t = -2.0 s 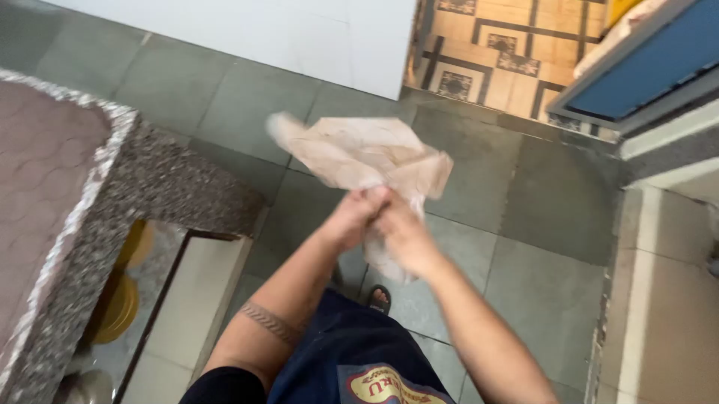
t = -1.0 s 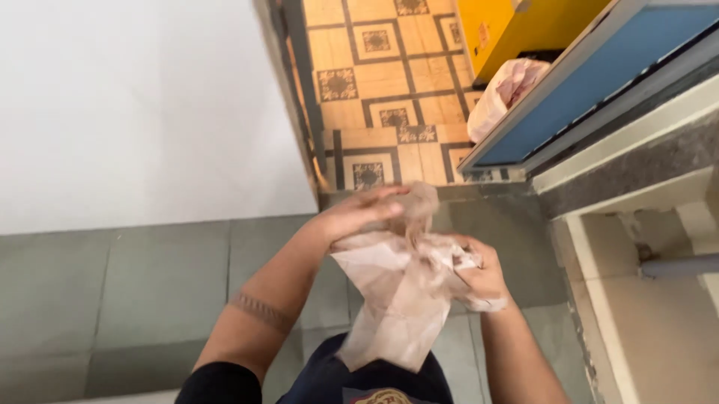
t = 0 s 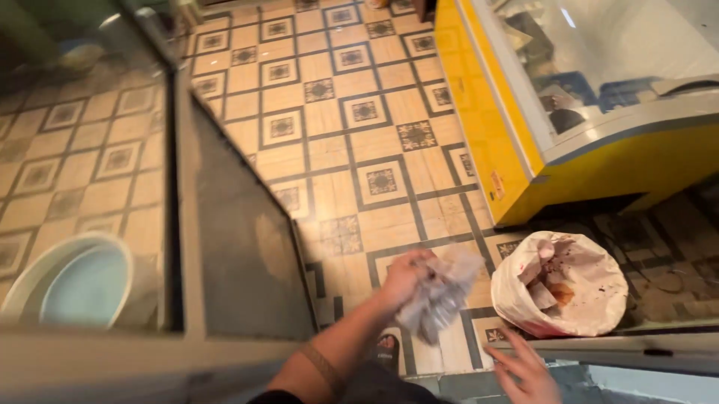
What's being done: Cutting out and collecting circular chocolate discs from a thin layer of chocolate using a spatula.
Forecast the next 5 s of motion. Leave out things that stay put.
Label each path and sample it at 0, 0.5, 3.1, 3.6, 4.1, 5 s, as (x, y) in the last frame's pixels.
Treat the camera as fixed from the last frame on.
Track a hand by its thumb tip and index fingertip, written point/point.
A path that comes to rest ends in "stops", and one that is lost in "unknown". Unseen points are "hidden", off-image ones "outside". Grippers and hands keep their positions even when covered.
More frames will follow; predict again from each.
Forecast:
crumpled stained paper sheet: (440, 292) (364, 107) hidden hidden hidden hidden
left hand: (428, 271)/(434, 257) (346, 143)/(297, 93) unknown
right hand: (496, 367)/(488, 347) (493, 352)/(492, 351) unknown

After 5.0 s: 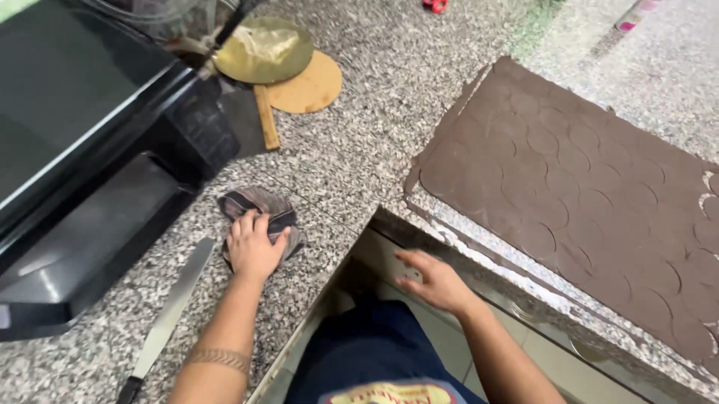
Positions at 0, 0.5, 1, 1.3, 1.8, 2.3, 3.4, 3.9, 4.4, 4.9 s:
dark striped cloth: (263, 220) (319, 264) (297, 290) (272, 204) (254, 215) (320, 217) (337, 96) hidden hidden hidden
metal spatula with black handle: (165, 325) (165, 325) (165, 325) (165, 325) (165, 325) (165, 325) (187, 313) (415, 279) (637, 340) outside
left hand: (285, 229)/(263, 208) (320, 253)/(326, 249) (308, 292)/(312, 288) (300, 243)/(288, 210) (287, 234)/(285, 221) (230, 322)/(216, 313) (234, 379)/(228, 366) (369, 386)/(375, 344) (434, 366)/(434, 364) (397, 350)/(384, 356)
right hand: (397, 279)/(395, 249) (328, 269)/(284, 219) (341, 237)/(319, 187) (305, 222)/(284, 165) (324, 289)/(300, 273) (344, 244)/(337, 222) (298, 390)/(277, 386) (411, 316)/(404, 289) (605, 378)/(615, 355) outside

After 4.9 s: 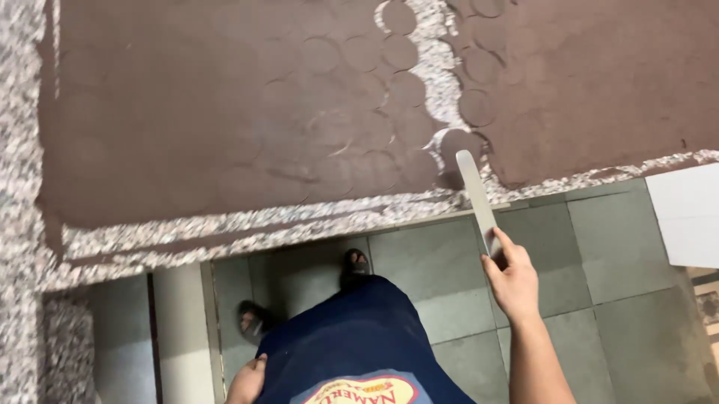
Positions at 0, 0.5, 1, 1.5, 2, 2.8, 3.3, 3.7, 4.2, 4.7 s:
metal spatula with black handle: (488, 224) (501, 201) (502, 185) (502, 188) (507, 186) (500, 174) (446, 190) (379, 195) (281, 391) (353, 258)
round chocolate disc: (476, 108) (476, 108) (476, 108) (476, 108) (465, 114) (395, 128) (327, 185) outside outside outside
left hand: (264, 351)/(262, 359) (277, 294)/(279, 294) (318, 285)/(313, 285) (365, 256)/(363, 256) (379, 198)/(377, 192) (378, 137)/(381, 134) (320, 192)/(318, 180) outside outside outside
right hand: (483, 259)/(495, 231) (500, 249)/(507, 224) (499, 235)/(506, 210) (494, 235)/(495, 208) (486, 227)/(488, 202) (482, 231)/(483, 205) (457, 228)/(454, 199) (404, 205)/(396, 185) (342, 328)/(324, 301) (389, 256)/(380, 233)

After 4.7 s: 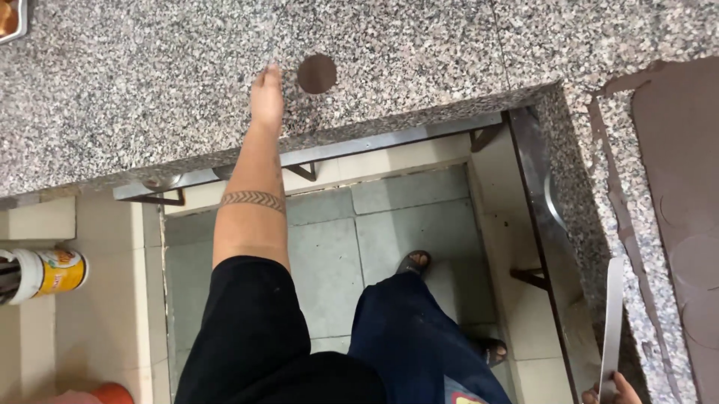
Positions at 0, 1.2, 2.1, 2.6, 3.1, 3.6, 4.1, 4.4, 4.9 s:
metal spatula with black handle: (611, 348) outside outside outside outside outside outside outside (586, 399)
round chocolate disc: outside outside outside outside outside outside outside (630, 368) (340, 235)
left hand: (272, 63)/(282, 68) (454, 339)/(447, 325) outside outside outside outside outside (618, 355)/(621, 343) (313, 222)/(337, 213)
right hand: (578, 379)/(603, 366) outside outside outside outside outside outside outside outside

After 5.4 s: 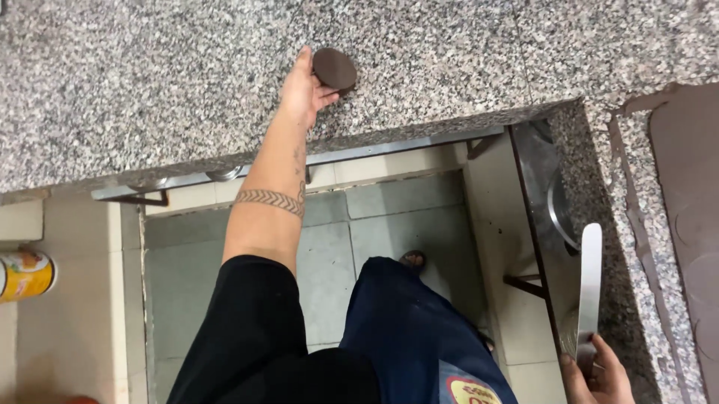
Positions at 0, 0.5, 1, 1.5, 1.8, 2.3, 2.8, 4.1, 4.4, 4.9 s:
metal spatula with black handle: (588, 314) (609, 350) (646, 394) outside outside outside outside (677, 358) (634, 294) (667, 321)
round chocolate disc: outside outside outside outside outside outside outside (390, 102) (283, 36) (351, 2)
left hand: (304, 47)/(329, 57) (304, 57)/(313, 76) (356, 156)/(352, 165) (427, 265)/(429, 261) (393, 255)/(394, 252) (446, 277)/(426, 274) outside (362, 95)/(376, 90) (271, 49)/(286, 49) (291, 53)/(297, 56)
right hand: (569, 358)/(599, 341) (581, 391)/(611, 381) outside outside outside outside outside (627, 369)/(656, 369) (626, 326)/(657, 321) (638, 362)/(666, 359)

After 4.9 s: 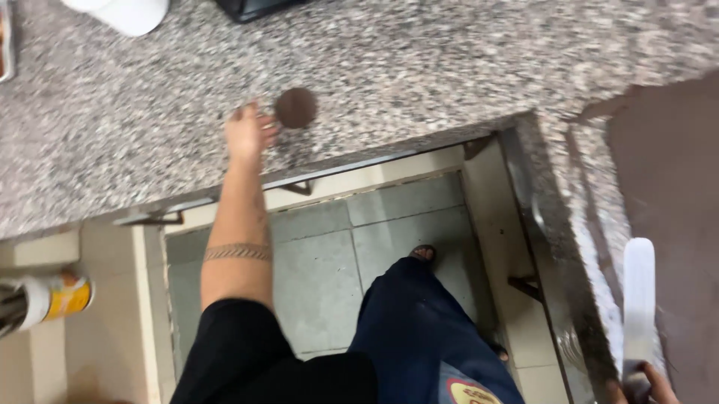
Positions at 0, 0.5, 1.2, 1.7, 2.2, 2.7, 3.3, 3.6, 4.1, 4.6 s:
metal spatula with black handle: (638, 331) outside outside outside outside (608, 341) (568, 308) (605, 343) outside outside
round chocolate disc: outside outside outside outside outside (534, 244) (243, 102) (253, 101) hidden hidden
left hand: (251, 104)/(258, 105) (437, 245)/(433, 239) (451, 290)/(442, 279) (442, 288)/(432, 278) (572, 300)/(565, 287) (517, 230)/(526, 224) (204, 92)/(229, 93) (203, 85)/(211, 91) (433, 224)/(435, 208) outside
right hand: (616, 374)/(641, 369) outside outside outside outside (623, 387)/(634, 359) (576, 360)/(574, 354) (589, 386)/(601, 372) outside outside

